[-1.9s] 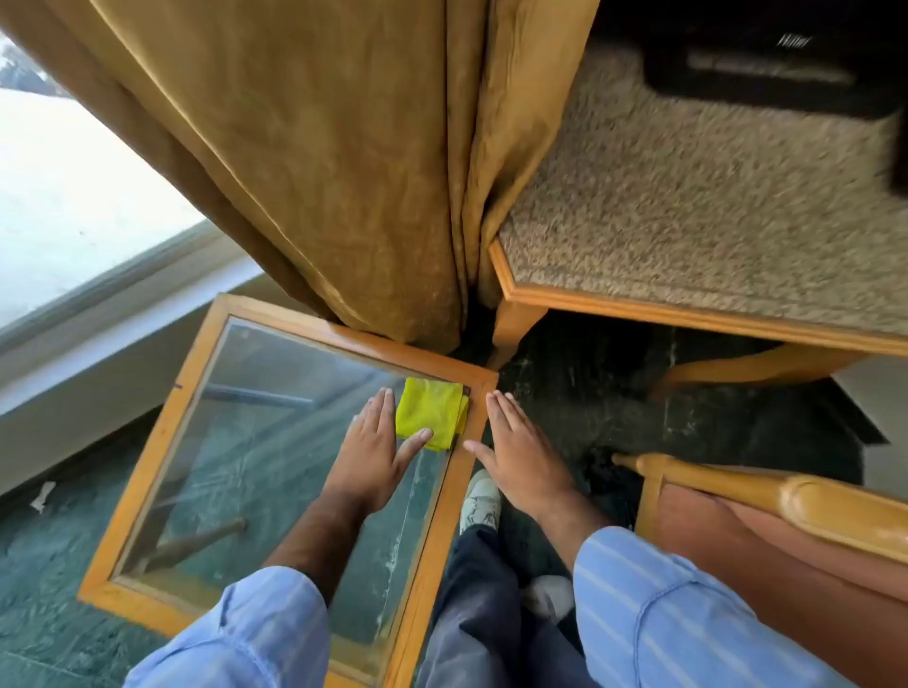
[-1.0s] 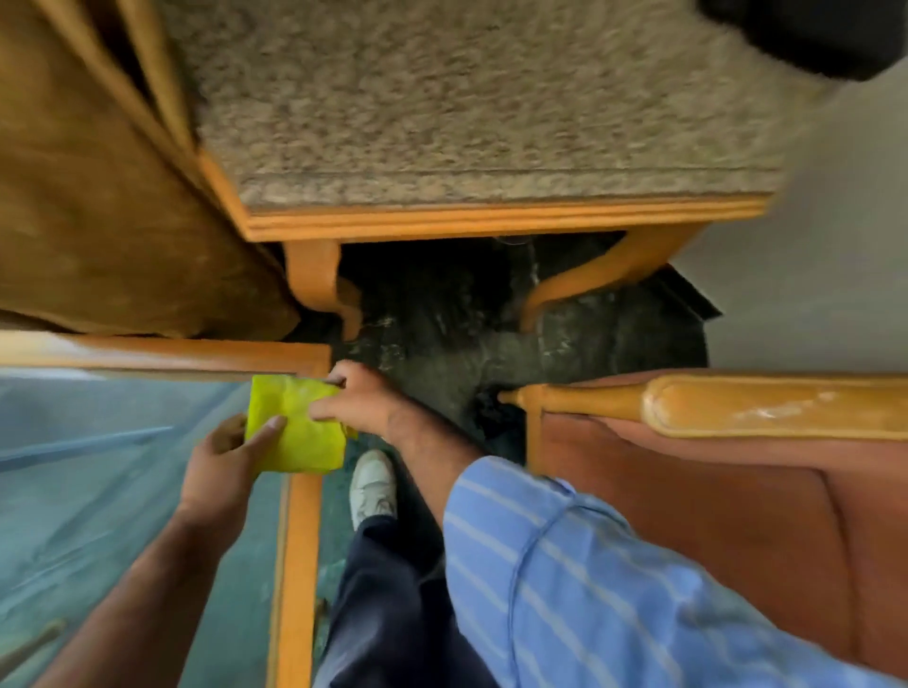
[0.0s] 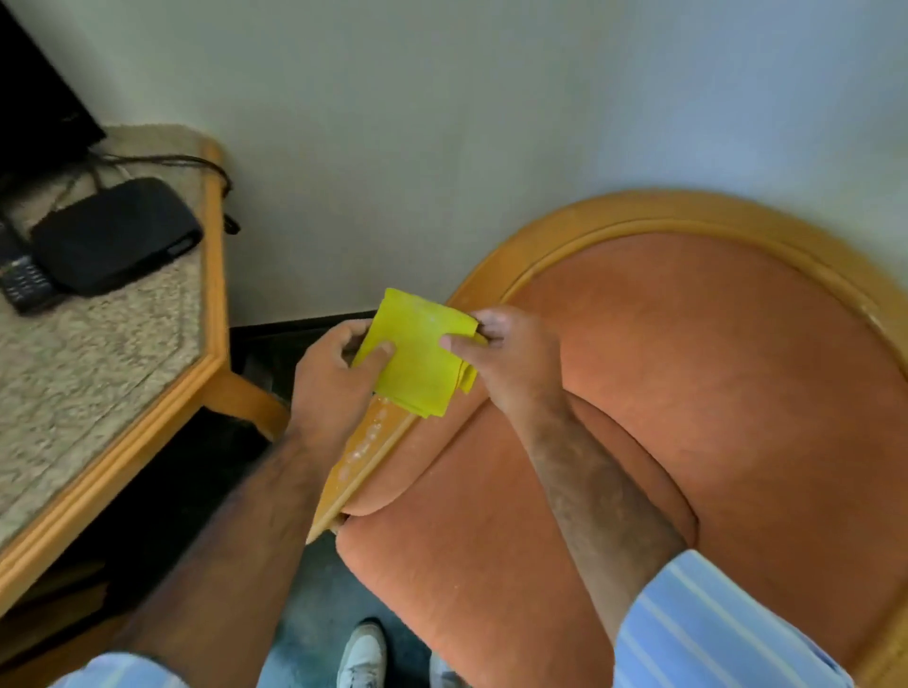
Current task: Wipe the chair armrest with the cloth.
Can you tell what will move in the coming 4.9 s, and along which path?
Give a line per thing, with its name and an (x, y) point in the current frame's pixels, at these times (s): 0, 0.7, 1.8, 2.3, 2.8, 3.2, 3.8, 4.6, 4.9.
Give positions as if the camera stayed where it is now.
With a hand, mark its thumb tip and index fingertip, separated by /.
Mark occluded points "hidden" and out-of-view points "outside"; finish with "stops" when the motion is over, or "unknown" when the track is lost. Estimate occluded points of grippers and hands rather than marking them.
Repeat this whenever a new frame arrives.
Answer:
folded yellow cloth: (417, 352) (453, 333) (313, 498) (418, 372) (467, 295) (334, 460) (433, 349) (444, 350) (586, 384)
left hand: (389, 342)/(385, 326) (477, 359)/(465, 300) (341, 539)/(337, 475) (446, 402)/(436, 349) (489, 323)/(484, 272) (353, 508)/(356, 448) (457, 373)/(449, 324) (441, 303)/(441, 301) (592, 342)/(579, 335)
right hand: (447, 343)/(456, 337) (520, 240)/(536, 207) (503, 255)/(509, 220) (507, 253)/(511, 220) (507, 256)/(510, 223) (508, 255)/(508, 222) (507, 256)/(509, 224) (462, 356)/(470, 354) (606, 398)/(607, 394)

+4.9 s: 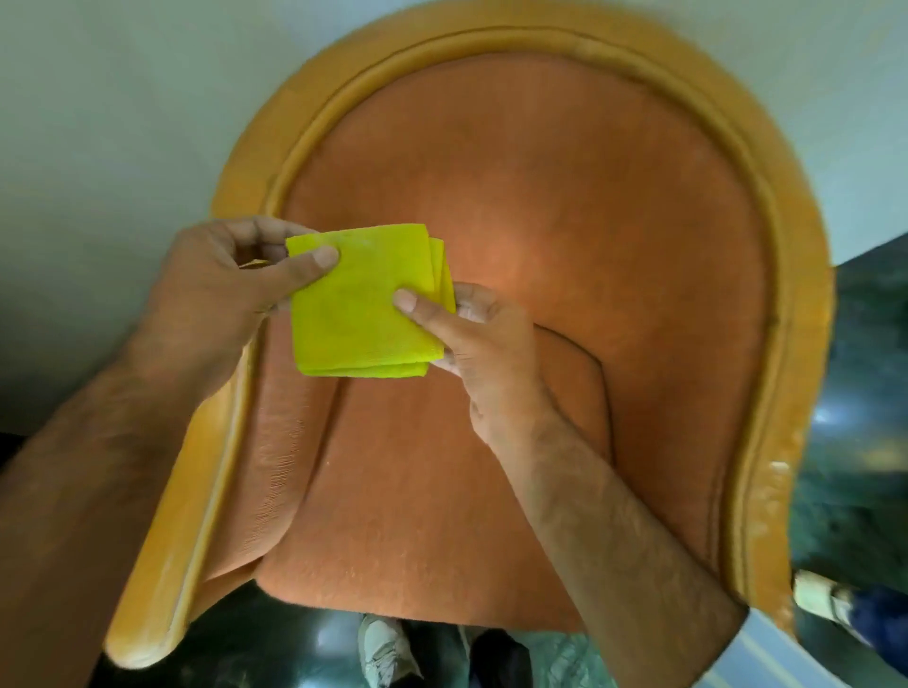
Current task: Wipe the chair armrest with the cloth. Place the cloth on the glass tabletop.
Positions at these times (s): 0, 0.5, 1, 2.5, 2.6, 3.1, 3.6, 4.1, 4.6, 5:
folded yellow cloth: (369, 301) (761, 389) (805, 432) (781, 511) (789, 443) (791, 448) (773, 523) (784, 499) (463, 448) outside
left hand: (336, 247)/(323, 246) (737, 358)/(733, 341) (807, 402)/(778, 379) (798, 333)/(825, 264) (800, 335)/(825, 266) (799, 334)/(825, 266) (792, 410)/(760, 376) (745, 470)/(725, 462) (412, 462)/(414, 433) outside
right hand: (404, 304)/(410, 298) (804, 399)/(811, 388) (843, 441)/(862, 433) (741, 457)/(797, 437) (754, 400)/(816, 383) (742, 435)/(801, 407) (821, 503)/(822, 478) (818, 497)/(784, 477) (482, 425)/(497, 419) (64, 680)/(70, 676)

